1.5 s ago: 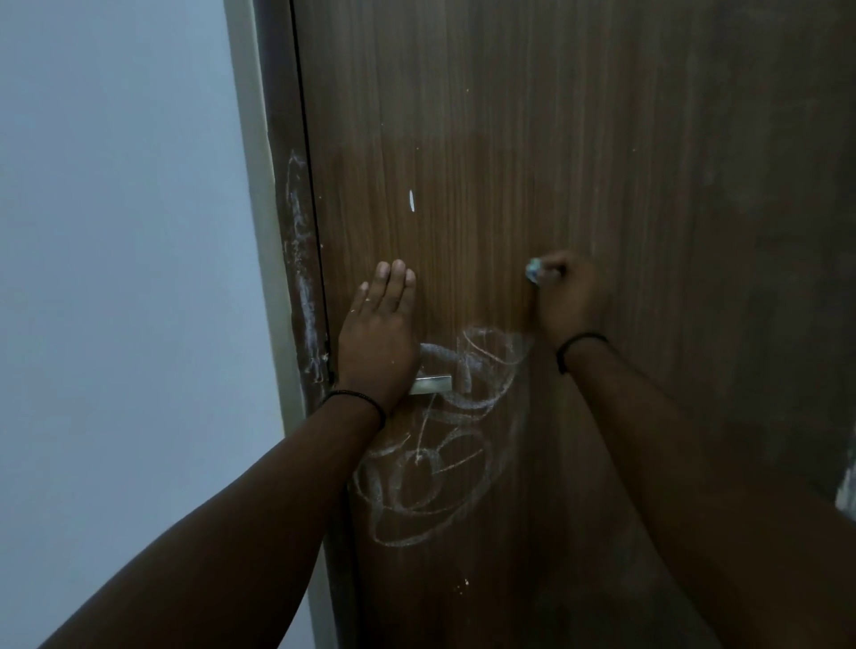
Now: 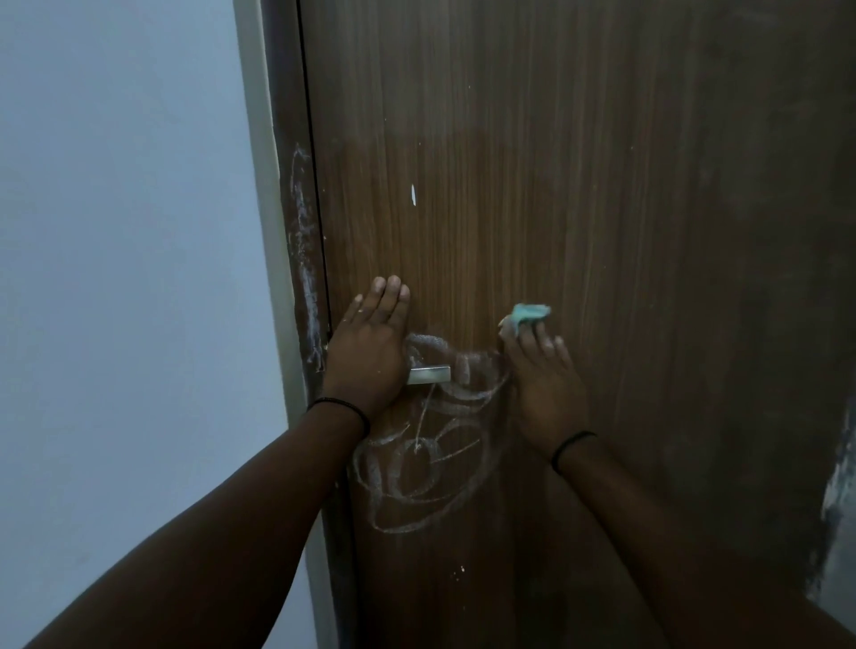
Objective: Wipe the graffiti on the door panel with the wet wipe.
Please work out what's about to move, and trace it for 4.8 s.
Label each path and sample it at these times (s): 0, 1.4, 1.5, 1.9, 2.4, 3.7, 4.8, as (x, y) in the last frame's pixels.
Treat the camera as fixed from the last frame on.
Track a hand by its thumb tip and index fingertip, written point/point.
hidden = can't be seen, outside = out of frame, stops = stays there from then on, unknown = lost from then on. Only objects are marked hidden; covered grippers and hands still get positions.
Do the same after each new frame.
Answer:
light blue-green wet wipe: (528, 316) (509, 360) (521, 342) (531, 343) (519, 317) (416, 351) (411, 353)
left hand: (396, 331)/(400, 285) (398, 334)/(399, 290) (401, 333)/(400, 290) (397, 338)/(398, 295) (406, 338)/(398, 298) (380, 415)/(376, 415) (424, 419)/(417, 372)
right hand: (513, 367)/(512, 324) (501, 413)/(499, 369) (501, 393)/(506, 351) (502, 391)/(512, 351) (492, 372)/(502, 329) (422, 354)/(416, 349) (422, 330)/(414, 343)

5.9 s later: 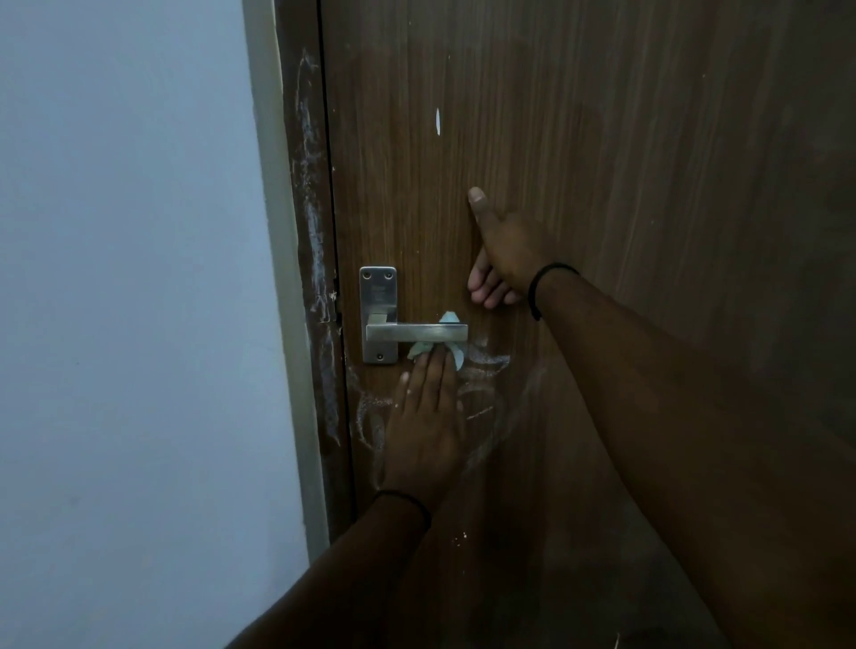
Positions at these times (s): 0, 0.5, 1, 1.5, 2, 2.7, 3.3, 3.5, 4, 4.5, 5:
light blue-green wet wipe: (445, 345) (478, 334) (489, 312) (503, 358) (501, 357) (517, 402) (501, 373) (500, 423) (492, 414) (482, 435) (440, 472)
left hand: (455, 401)/(443, 356) (481, 391)/(473, 343) (499, 365)/(485, 322) (493, 407)/(498, 371) (470, 407)/(481, 372) (439, 381)/(445, 336) (447, 393)/(445, 340) (424, 428)/(429, 377) (397, 465)/(400, 422) (396, 517)/(392, 530) (411, 507)/(403, 533)
right hand: (476, 191)/(472, 288) (475, 190)/(470, 287) (480, 192)/(470, 284) (499, 257)/(493, 294) (500, 391)/(497, 363) (533, 409)/(523, 404) (519, 377)/(508, 373) (520, 427)/(509, 422) (504, 420)/(498, 414) (494, 444)/(490, 437) (455, 475)/(450, 475)

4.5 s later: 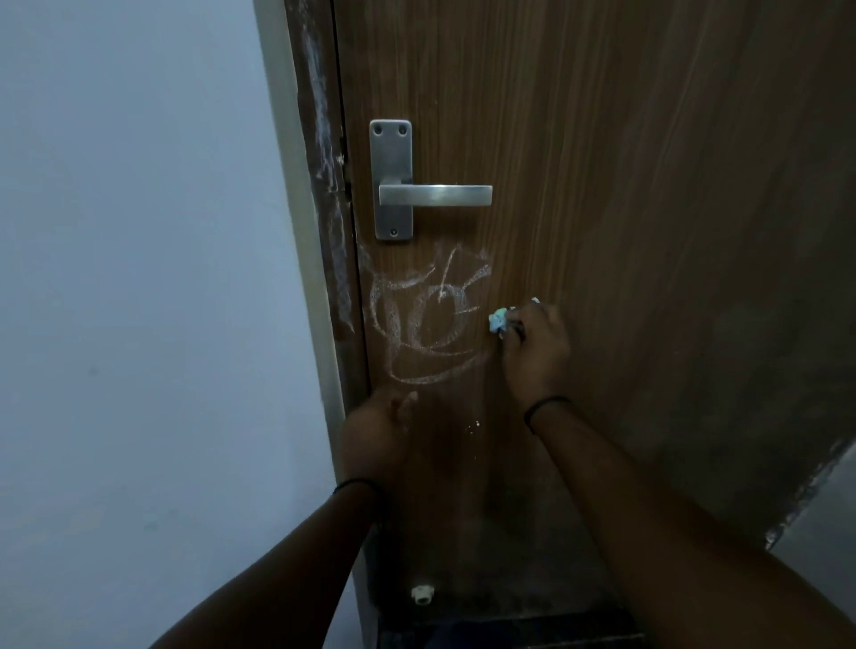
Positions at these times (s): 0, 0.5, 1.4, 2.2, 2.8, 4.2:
light blue-green wet wipe: (500, 321) (456, 359) (430, 372) (423, 362) (440, 360) (412, 344)
left hand: (412, 398)/(408, 412) (426, 394)/(419, 417) (420, 401)/(413, 417) (393, 429)/(403, 431) (408, 383)/(413, 395) (403, 382)/(411, 392)
right hand: (513, 330)/(509, 323) (471, 362)/(465, 362) (447, 373)/(440, 373) (431, 361)/(433, 365) (456, 356)/(451, 359) (427, 337)/(419, 339)

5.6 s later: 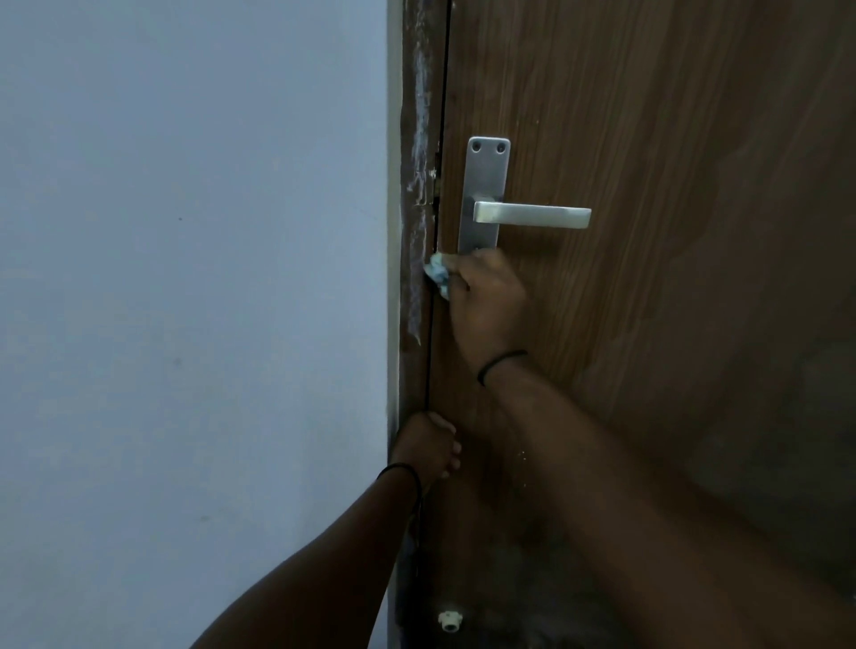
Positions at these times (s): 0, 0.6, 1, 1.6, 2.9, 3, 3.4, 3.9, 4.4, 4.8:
light blue-green wet wipe: (437, 273) (512, 309) (451, 251) (437, 187) (448, 132) (444, 137) (467, 179) (435, 308) (409, 325) (406, 326)
left hand: (443, 429)/(453, 434) (448, 375)/(461, 368) (441, 327)/(459, 328) (469, 404)/(453, 337) (469, 320)/(447, 246) (477, 334)/(452, 259) (471, 329)/(456, 263) (452, 406)/(448, 408) (441, 404)/(417, 386) (451, 389)/(413, 346)
right hand: (452, 274)/(450, 269) (523, 321)/(512, 312) (454, 274)/(450, 265) (471, 162)/(454, 174) (467, 138)/(451, 147) (467, 139)/(452, 145) (491, 187)/(462, 174) (452, 312)/(449, 324) (418, 336)/(416, 341) (419, 326)/(417, 335)

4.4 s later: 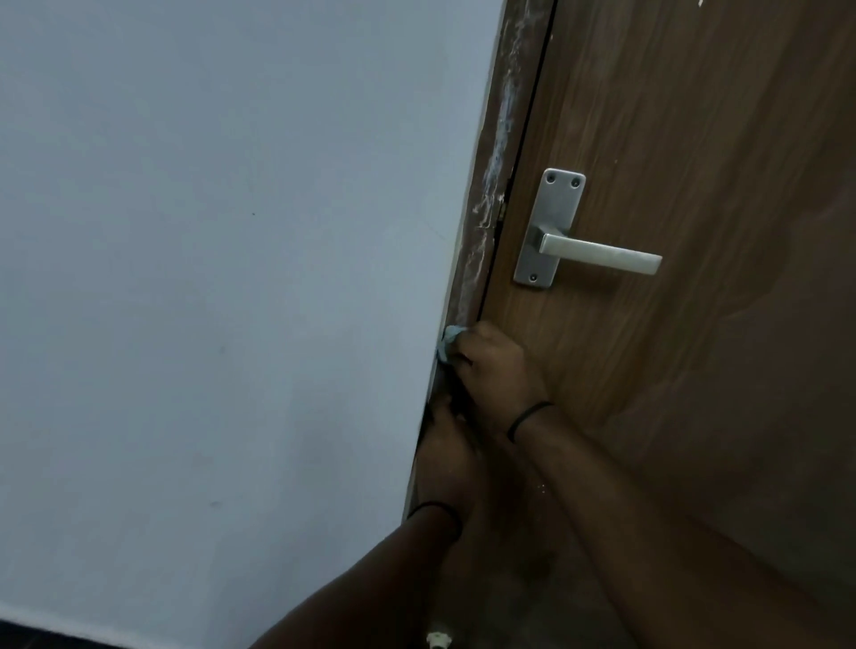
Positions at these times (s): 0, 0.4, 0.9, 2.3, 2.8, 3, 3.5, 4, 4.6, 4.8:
light blue-green wet wipe: (451, 343) (448, 343) (453, 380) (490, 151) (483, 167) (491, 126) (495, 89) (520, 18) outside (515, 9)
left hand: (468, 425)/(445, 402) (483, 413)/(449, 363) (488, 423)/(436, 381) (496, 327)/(452, 267) (509, 289)/(461, 222) (499, 286)/(458, 225) (489, 283)/(460, 226) (519, 240)/(476, 159) (510, 211)/(478, 118) (510, 206)/(491, 154)
right hand: (458, 355)/(456, 359) (461, 346)/(457, 353) (468, 380)/(454, 383) (527, 159)/(505, 146) (518, 163)/(493, 158) (520, 126)/(496, 123) (516, 100)/(497, 100) (543, 28)/(521, 28) outside (553, 31)/(522, 33)

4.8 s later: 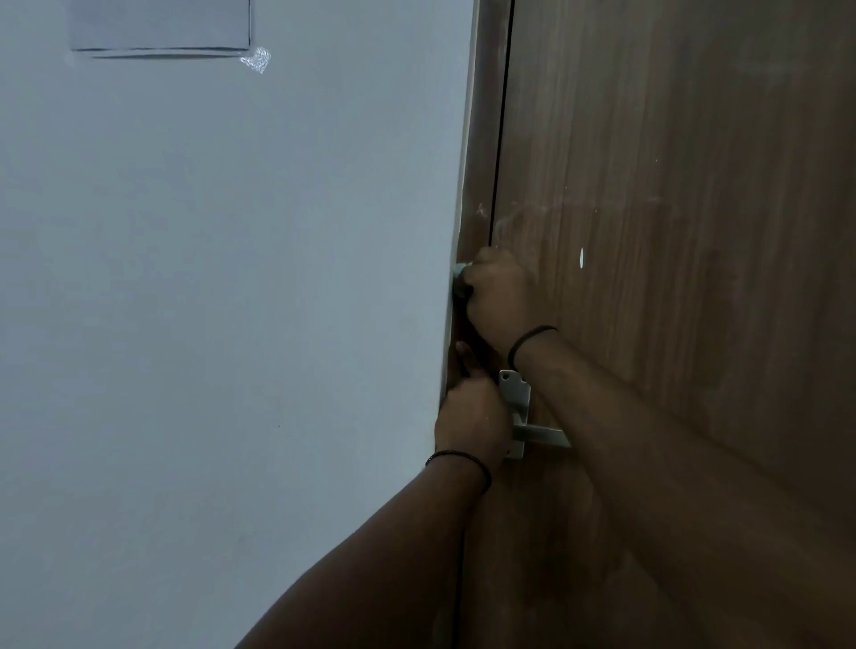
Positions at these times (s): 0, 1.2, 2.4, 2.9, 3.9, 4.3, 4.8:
light blue-green wet wipe: (460, 277) (534, 208) (520, 406) (502, 404) (497, 474) (506, 422) (637, 476)
left hand: (478, 396)/(460, 356) (495, 374)/(495, 317) (490, 437)/(486, 417) (477, 448)/(484, 441) (483, 470)/(483, 443) (480, 459)/(487, 435) (486, 452)/(486, 430)
right hand: (487, 289)/(468, 288) (554, 220)/(541, 221) (538, 414)/(527, 415) (519, 406)/(507, 401) (503, 474)/(503, 471) (510, 438)/(512, 434) (645, 493)/(644, 488)

